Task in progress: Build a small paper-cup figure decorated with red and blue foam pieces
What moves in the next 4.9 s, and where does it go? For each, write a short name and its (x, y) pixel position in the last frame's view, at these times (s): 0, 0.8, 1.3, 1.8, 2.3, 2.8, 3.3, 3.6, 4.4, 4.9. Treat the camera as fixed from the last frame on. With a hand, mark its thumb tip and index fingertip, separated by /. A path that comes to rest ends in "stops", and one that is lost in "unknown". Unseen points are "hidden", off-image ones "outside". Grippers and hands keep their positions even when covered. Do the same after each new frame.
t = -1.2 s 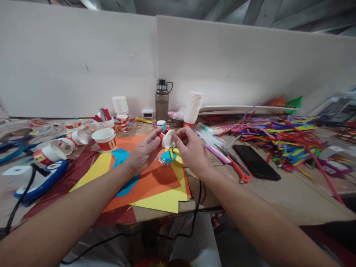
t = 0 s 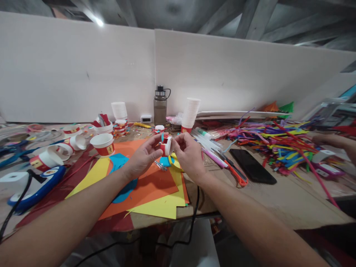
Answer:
left hand: (163, 150)/(168, 134) (163, 148)/(169, 134) (157, 142)/(166, 135) (150, 133)/(165, 133) (159, 142)/(165, 129) (161, 145)/(166, 132) (161, 146)/(166, 132) (156, 140)/(165, 131) (154, 138)/(162, 128) (152, 138)/(160, 127)
right hand: (172, 139)/(174, 144) (172, 140)/(176, 144) (166, 147)/(174, 140) (163, 150)/(169, 135) (165, 149)/(169, 135) (165, 149)/(171, 133) (164, 150)/(171, 134) stops

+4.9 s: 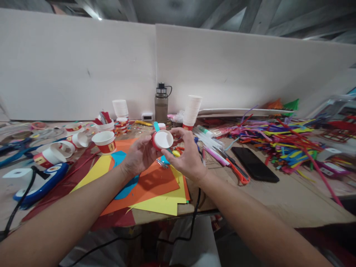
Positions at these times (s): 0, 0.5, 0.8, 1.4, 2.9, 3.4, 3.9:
small red paper-cup figure with blue foam tabs: (162, 140) (160, 138) (154, 138) (161, 144) (146, 135) (136, 130) (141, 136)
left hand: (154, 136)/(161, 125) (153, 135)/(164, 125) (148, 133)/(160, 125) (154, 140)/(165, 138) (139, 126)/(153, 128) (131, 121)/(141, 122) (145, 129)/(147, 130)
right hand: (164, 150)/(171, 133) (163, 150)/(173, 129) (170, 143)/(175, 130) (165, 147)/(172, 132) (182, 132)/(183, 130) (172, 150)/(172, 151) (191, 137)/(193, 139)

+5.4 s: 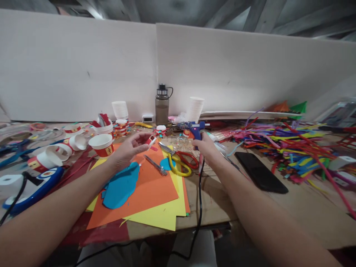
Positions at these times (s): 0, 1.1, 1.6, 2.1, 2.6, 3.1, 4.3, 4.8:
small red paper-cup figure with blue foam tabs: (151, 141) (147, 148) (147, 148) (147, 148) (148, 149) (140, 136) stops
blue hot glue gun: (195, 129) (171, 136) (174, 138) (175, 138) (177, 138) (190, 137) (192, 142) (192, 142)
left hand: (149, 145)/(151, 134) (151, 156)/(151, 136) (152, 156)/(153, 136) (151, 156)/(153, 137) (148, 154)/(156, 138) (143, 138)/(136, 128) (136, 131)/(136, 132) (137, 132)/(139, 133)
right hand: (191, 142)/(193, 135) (179, 147)/(177, 136) (179, 149)/(177, 135) (179, 149)/(177, 134) (179, 149)/(177, 134) (189, 143)/(189, 146) (154, 148)/(153, 145) (155, 148)/(152, 146)

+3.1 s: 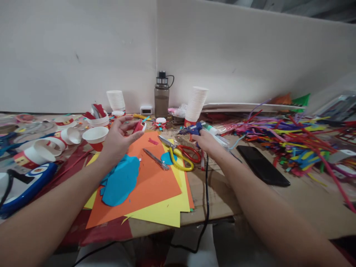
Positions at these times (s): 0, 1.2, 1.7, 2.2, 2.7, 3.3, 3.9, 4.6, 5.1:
small red paper-cup figure with blue foam tabs: (140, 128) (138, 127) (141, 127) (135, 123) (150, 151) (154, 161) (154, 162) (154, 148) (157, 149)
small red foam strip: (153, 141) (148, 139) (149, 135) (150, 132) (169, 132) (161, 154) (161, 156) (167, 136) (173, 139)
left hand: (143, 131)/(135, 120) (135, 123)/(135, 124) (137, 125)/(139, 125) (124, 118)/(131, 123) (147, 160)/(150, 146) (150, 175)/(152, 160) (150, 174)/(152, 161) (141, 141)/(160, 143) (145, 140)/(164, 143)
right hand: (191, 136)/(191, 139) (154, 141)/(153, 138) (155, 141)/(152, 139) (153, 134)/(155, 134) (173, 134)/(174, 132) (166, 152)/(166, 153) (166, 156)/(164, 158) (165, 154)/(162, 140) (164, 153)/(163, 143)

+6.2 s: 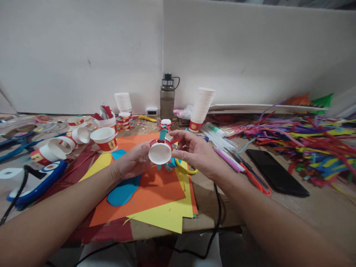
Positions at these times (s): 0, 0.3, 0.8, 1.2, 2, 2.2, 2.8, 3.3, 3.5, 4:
small red paper-cup figure with blue foam tabs: (160, 151) (159, 146) (155, 142) (159, 146) (161, 150) (161, 150) (135, 121) (136, 121) (137, 122) (148, 135)
small red foam strip: (174, 140) (172, 137) (168, 133) (172, 135) (176, 139) (176, 139) (142, 107) (141, 108) (141, 110) hidden
left hand: (152, 142)/(166, 146) (150, 135)/(164, 140) (148, 132)/(163, 137) (151, 136)/(164, 139) (153, 140)/(165, 141) (153, 140)/(166, 143) (123, 114)/(130, 117) (124, 114)/(129, 120) (126, 116)/(131, 122) (154, 141)/(148, 131)
right hand: (169, 153)/(168, 135) (169, 152)/(173, 130) (172, 148)/(176, 128) (170, 151)/(175, 127) (170, 153)/(172, 129) (171, 153)/(172, 129) (171, 138)/(170, 138) (157, 143)/(160, 143) (156, 142)/(160, 141) (197, 138)/(207, 137)

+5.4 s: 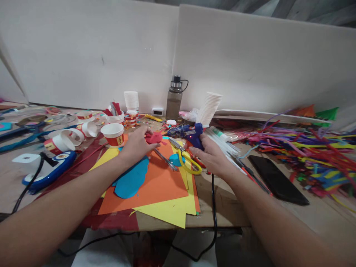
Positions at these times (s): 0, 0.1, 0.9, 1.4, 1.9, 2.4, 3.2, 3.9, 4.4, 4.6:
blue hot glue gun: (191, 135) (190, 135) (193, 136) (202, 128) (208, 129) (207, 128) (190, 136) (185, 138) stops
left hand: (160, 144)/(153, 137) (160, 144)/(153, 136) (160, 141)/(159, 133) (159, 138)/(158, 129) (160, 138)/(159, 130) (161, 141)/(159, 131) (159, 141)/(156, 133) stops
right hand: (190, 147)/(187, 134) (190, 147)/(185, 137) (190, 147)/(187, 133) (194, 141)/(195, 135) (201, 138)/(204, 136) (199, 139)/(204, 136) (188, 149)/(185, 139) (186, 151)/(182, 138) stops

